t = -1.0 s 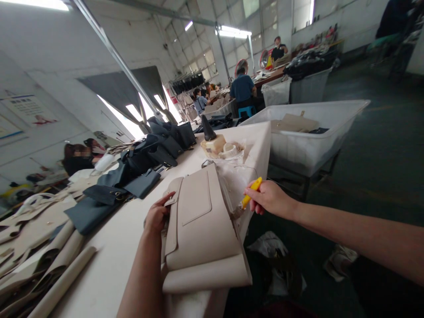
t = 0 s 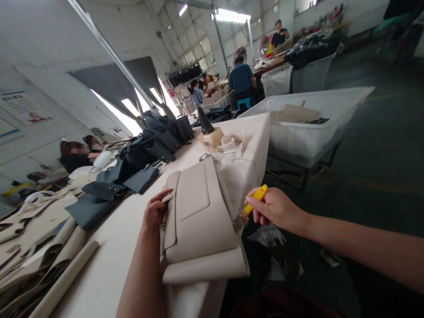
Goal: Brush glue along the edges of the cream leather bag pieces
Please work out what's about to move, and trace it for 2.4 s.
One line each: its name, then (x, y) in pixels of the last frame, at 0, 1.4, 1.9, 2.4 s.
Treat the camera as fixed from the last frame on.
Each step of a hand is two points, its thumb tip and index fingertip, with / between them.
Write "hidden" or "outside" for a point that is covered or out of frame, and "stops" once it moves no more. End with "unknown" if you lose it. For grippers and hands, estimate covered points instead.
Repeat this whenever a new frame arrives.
cream leather bag piece: (199, 221) hidden hidden (182, 214)
yellow-handled glue brush: (250, 207) (297, 174) (251, 175) (245, 188)
right hand: (245, 200)/(249, 212) (299, 164)/(290, 172) (249, 166)/(250, 178) (239, 185)/(248, 196)

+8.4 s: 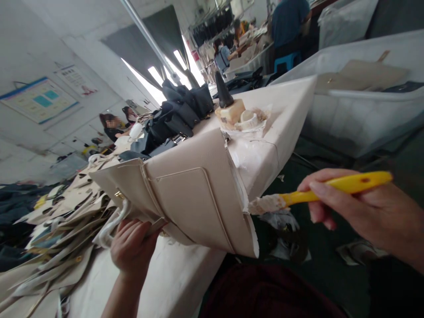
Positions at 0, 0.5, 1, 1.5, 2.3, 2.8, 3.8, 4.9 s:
cream leather bag piece: (185, 199) (186, 195) (164, 146) (172, 189) (173, 198) (173, 201) (165, 259) (190, 224)
yellow-handled glue brush: (318, 193) (316, 252) (402, 196) (334, 196) (257, 231) (251, 229) (278, 246) hidden
left hand: (166, 225)/(151, 236) (169, 220)/(151, 237) (148, 163)/(132, 181) (159, 215)/(152, 229) (157, 212)/(150, 211) (161, 218)/(151, 214) (109, 271)/(129, 256) (166, 262)/(175, 246)
right hand: (305, 185)/(296, 194) (314, 250)/(301, 250) outside/(376, 185) (341, 187)/(322, 188) (251, 227)/(256, 240) (248, 225)/(248, 223) (275, 245)/(269, 235) unknown

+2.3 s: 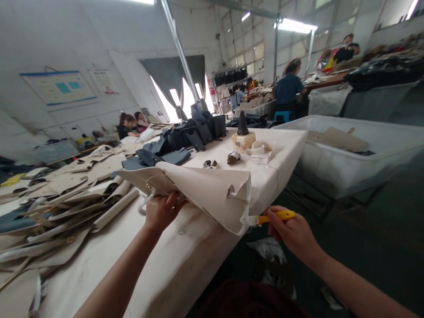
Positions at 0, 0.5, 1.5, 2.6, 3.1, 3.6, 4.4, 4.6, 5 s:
cream leather bag piece: (197, 191) (197, 193) (206, 222) (206, 216) (207, 222) (209, 223) (204, 222) stops
yellow-handled glue brush: (270, 217) (266, 215) (284, 228) hidden hidden (320, 214) (260, 196) (258, 202) (259, 183)
left hand: (183, 199)/(176, 197) (186, 203)/(176, 199) (168, 219)/(181, 214) (182, 244)/(191, 233) (204, 194)/(198, 194) (195, 185)/(194, 190) (189, 192)/(191, 192) stops
right hand: (267, 212)/(267, 227) (266, 210)/(262, 213) (284, 225)/(277, 224) unknown

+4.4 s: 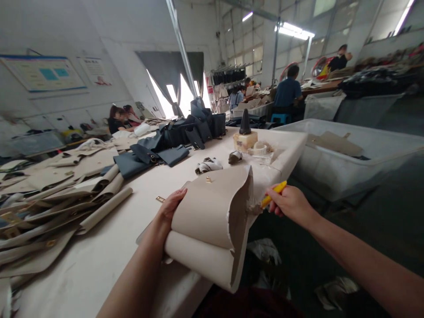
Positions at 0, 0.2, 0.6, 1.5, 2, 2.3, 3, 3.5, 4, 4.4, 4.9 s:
cream leather bag piece: (207, 225) (207, 225) (208, 225) (209, 224) (210, 224) (210, 227) (210, 220) (209, 224) (204, 191) (219, 194) (213, 210)
yellow-handled glue brush: (268, 199) (268, 205) (266, 185) (275, 215) (279, 226) (282, 238) (279, 205) (281, 228) (334, 215) (318, 207) (269, 204)
left hand: (191, 193)/(192, 192) (189, 191)/(191, 191) (191, 192)/(193, 192) (193, 192)/(195, 192) (194, 193)/(196, 192) (195, 193)/(196, 191) (202, 178)/(206, 176) (203, 181)/(204, 180) (191, 135)/(197, 131) (190, 168)/(189, 162) (179, 196)/(179, 190)
right hand: (264, 191)/(268, 206) (263, 193)/(267, 206) (259, 180)/(264, 188) (273, 210)/(273, 215) (277, 222)/(277, 234) (283, 229)/(281, 241) (277, 198)/(275, 206) (277, 222)/(273, 232) (339, 208)/(324, 210) (323, 201)/(310, 202) (267, 195)/(271, 210)

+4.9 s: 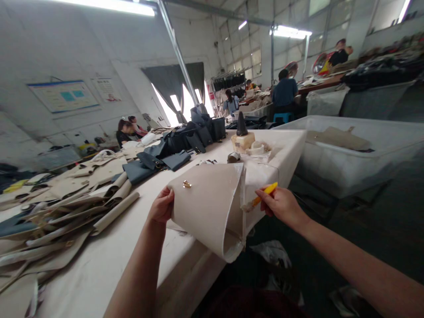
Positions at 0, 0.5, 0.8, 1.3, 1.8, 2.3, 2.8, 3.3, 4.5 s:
cream leather bag piece: (209, 206) (209, 212) (208, 211) (208, 214) (209, 210) (207, 218) (216, 203) hidden (192, 201)
yellow-handled glue brush: (260, 198) (256, 181) (258, 217) (265, 233) (255, 180) (266, 232) (267, 230) (270, 196) (257, 207)
left hand: (176, 193)/(177, 189) (176, 200)/(178, 195) (175, 199)/(177, 194) (173, 201)/(175, 196) (175, 199)/(177, 195) (174, 200)/(180, 191) (203, 170)/(211, 167) unknown
right hand: (256, 189)/(262, 204) (250, 174)/(254, 187) (253, 208)/(263, 231) (259, 219)/(269, 244) (249, 172)/(255, 185) (261, 225)/(269, 248) (261, 223)/(268, 245) (270, 189)/(268, 198) (254, 200)/(256, 214)

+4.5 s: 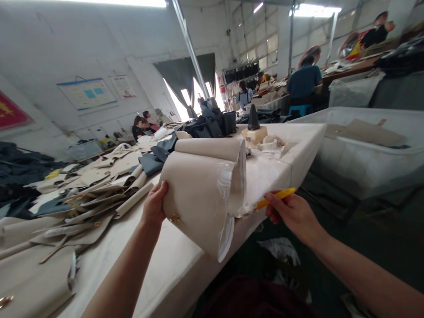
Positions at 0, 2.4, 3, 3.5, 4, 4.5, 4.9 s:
cream leather bag piece: (202, 193) (208, 192) (205, 197) (207, 195) (209, 193) (211, 191) (211, 189)
yellow-handled glue brush: (266, 201) (293, 131) (262, 189) (257, 196) (256, 183) (258, 185) (269, 197)
left hand: (168, 182)/(172, 179) (176, 179)/(178, 179) (175, 179)/(177, 178) (178, 179)/(180, 179) stops
right hand: (264, 194)/(266, 208) (291, 126)/(290, 133) (263, 176)/(264, 187) (256, 182)/(259, 191) (250, 179)/(257, 189) (251, 177)/(260, 191) (260, 193)/(262, 200)

